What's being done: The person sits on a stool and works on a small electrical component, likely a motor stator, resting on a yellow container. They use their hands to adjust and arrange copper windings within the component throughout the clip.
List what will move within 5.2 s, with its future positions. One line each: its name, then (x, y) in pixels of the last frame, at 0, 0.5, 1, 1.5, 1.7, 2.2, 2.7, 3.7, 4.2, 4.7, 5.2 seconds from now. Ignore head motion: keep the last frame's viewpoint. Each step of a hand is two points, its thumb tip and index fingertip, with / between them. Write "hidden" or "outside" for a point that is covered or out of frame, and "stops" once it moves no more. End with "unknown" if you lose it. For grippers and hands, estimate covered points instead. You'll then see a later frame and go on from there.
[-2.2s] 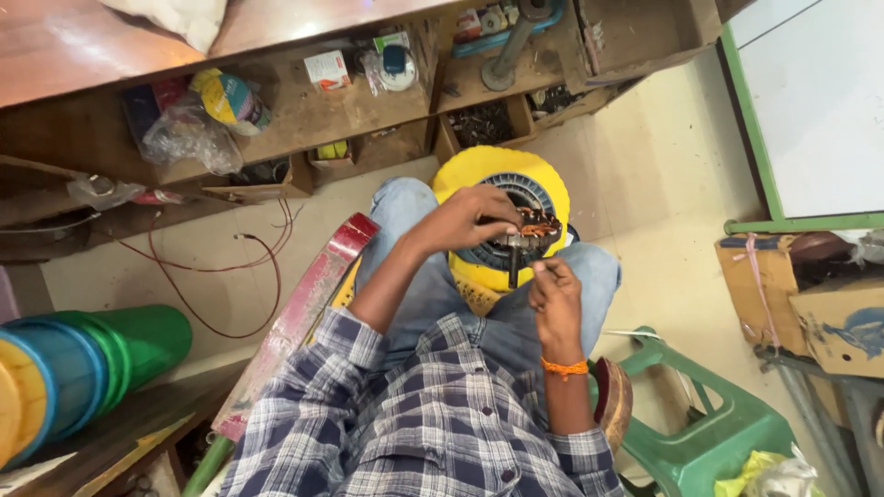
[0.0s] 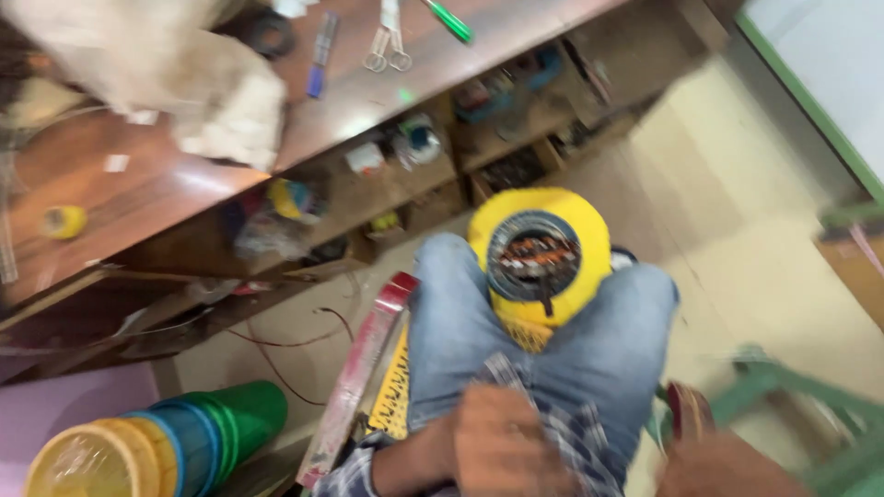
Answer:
left hand: (526, 490)/(541, 450) (373, 375)/(379, 359) (488, 430)/(481, 380) (533, 404)/(521, 366) (518, 349)/(509, 339) (513, 285)/(513, 247) (518, 273)/(527, 241) (543, 268)/(542, 240) (549, 267)/(545, 235) (554, 239)/(556, 230) (527, 246)/(537, 236)
right hand: outside/(645, 473) (676, 365)/(680, 362) (846, 404)/outside (816, 382)/(839, 383) (840, 402)/(857, 397) (711, 332)/(714, 303) (560, 274)/(568, 265) (585, 251)/(582, 251) (561, 210)/(566, 210) (554, 220)/(563, 220) (539, 282)/(539, 283)

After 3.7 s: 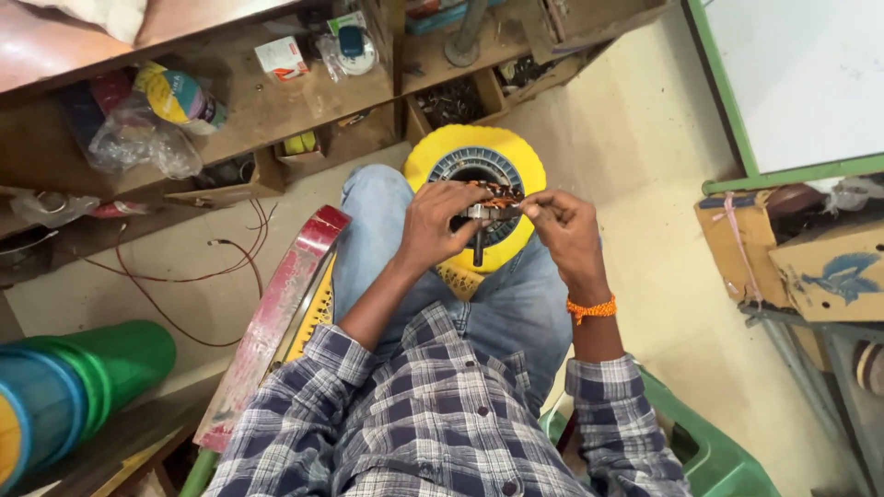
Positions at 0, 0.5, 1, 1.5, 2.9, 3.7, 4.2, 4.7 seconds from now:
left hand: (483, 223)/(485, 193) (490, 223)/(489, 188) (497, 193)/(497, 183) (469, 199)/(480, 188) (494, 186)/(495, 164) (465, 202)/(474, 186) (466, 211)/(472, 188) (484, 221)/(485, 188)
right hand: (527, 209)/(523, 208) (504, 161)/(509, 162) (498, 173)/(507, 173) (476, 237)/(474, 239) (492, 164)/(497, 161) (474, 231)/(476, 231) (465, 234)/(468, 234) (514, 216)/(519, 212)

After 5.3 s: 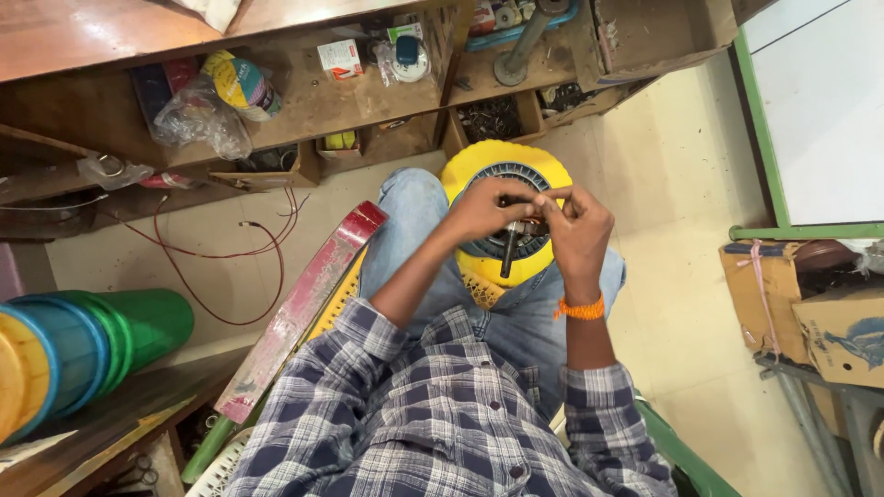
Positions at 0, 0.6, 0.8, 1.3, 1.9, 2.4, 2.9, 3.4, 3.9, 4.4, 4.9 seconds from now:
left hand: (533, 212)/(539, 200) (512, 228)/(518, 210) (524, 245)/(520, 213) (535, 230)/(517, 210) (511, 214)/(519, 207) (520, 245)/(533, 212) (529, 242)/(532, 208) (529, 212)/(537, 206) (509, 214)/(522, 207) (531, 244)/(518, 214) (537, 219)/(520, 206)
right hand: (541, 200)/(546, 199) (517, 256)/(517, 259) (549, 256)/(548, 252) (546, 202)/(547, 197) (524, 234)/(527, 234) (541, 261)/(538, 259) (552, 213)/(552, 205) (541, 207)/(544, 206) (508, 254)/(509, 257) (566, 251)/(567, 246) (540, 201)/(546, 197)

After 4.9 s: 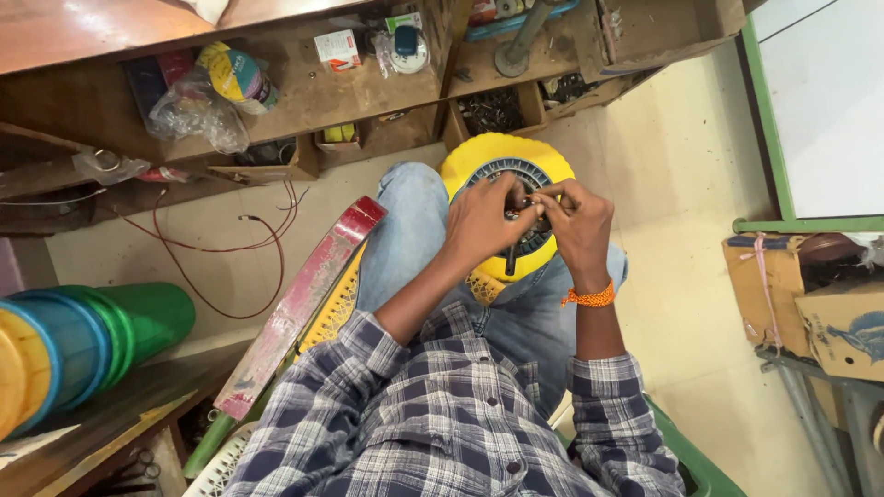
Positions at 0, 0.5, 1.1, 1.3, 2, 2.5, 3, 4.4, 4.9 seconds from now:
left hand: (536, 214)/(518, 201) (513, 216)/(521, 207) (528, 249)/(536, 212) (532, 244)/(536, 211) (537, 208)/(541, 192) (514, 216)/(523, 208) (528, 244)/(519, 211) (514, 213)/(523, 206) (530, 240)/(521, 210)
right hand: (539, 195)/(545, 192) (522, 229)/(528, 225) (563, 261)/(563, 258) (580, 246)/(585, 241) (545, 187)/(545, 183) (511, 247)/(513, 252) (539, 263)/(536, 259) (513, 247)/(514, 248) (568, 246)/(569, 244)

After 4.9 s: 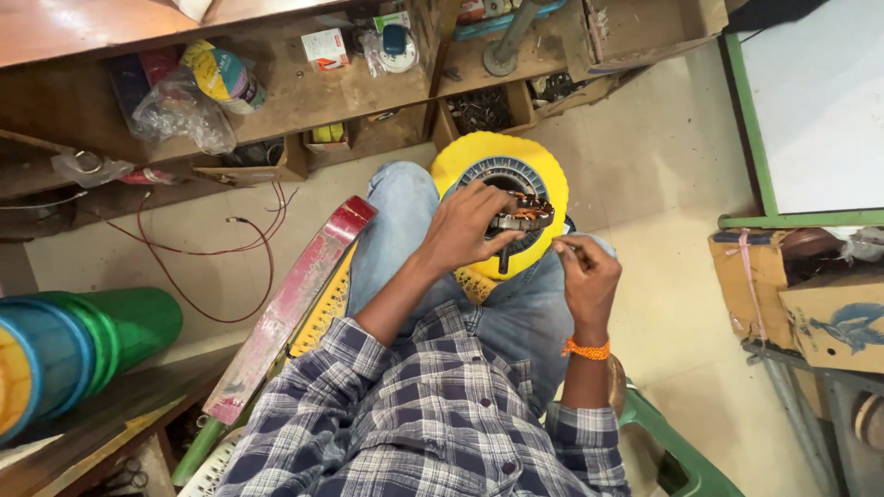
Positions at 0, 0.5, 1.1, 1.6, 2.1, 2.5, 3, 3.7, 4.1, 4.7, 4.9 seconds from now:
left hand: (519, 239)/(510, 209) (527, 217)/(511, 199) (506, 211)/(515, 204) (523, 238)/(517, 205) (522, 230)/(515, 203) (529, 200)/(533, 188) (506, 214)/(517, 205) (504, 210)/(516, 204) (522, 239)/(526, 207) (528, 226)/(518, 197) (532, 205)/(532, 191)
right hand: (557, 245)/(559, 242) (531, 191)/(537, 187) (507, 242)/(509, 244) (555, 250)/(554, 246) (542, 196)/(540, 190) (527, 183)/(535, 180) (518, 226)/(525, 219) (508, 247)/(509, 249) (554, 250)/(556, 245) (532, 188)/(535, 188) (535, 187)/(539, 187)

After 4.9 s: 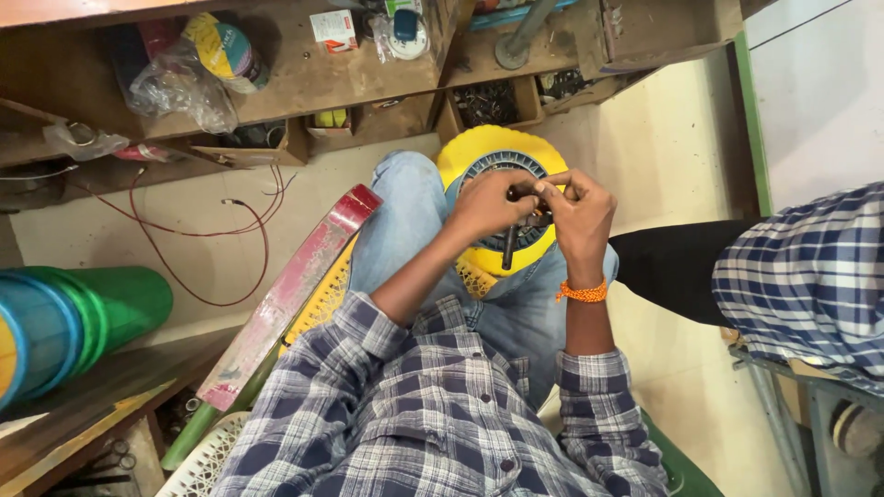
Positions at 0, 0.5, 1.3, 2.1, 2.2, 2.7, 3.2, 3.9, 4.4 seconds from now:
left hand: (539, 203)/(539, 189) (511, 207)/(522, 200) (516, 232)/(527, 204) (536, 213)/(530, 181) (537, 204)/(535, 182) (511, 207)/(522, 201) (528, 240)/(537, 205) (540, 209)/(532, 184) (507, 209)/(519, 200)
right hand: (542, 185)/(546, 185) (526, 235)/(536, 227) (530, 243)/(529, 242) (542, 191)/(540, 185) (539, 189)/(543, 185) (516, 238)/(521, 235) (549, 254)/(549, 252) (541, 186)/(544, 181) (511, 236)/(515, 237)

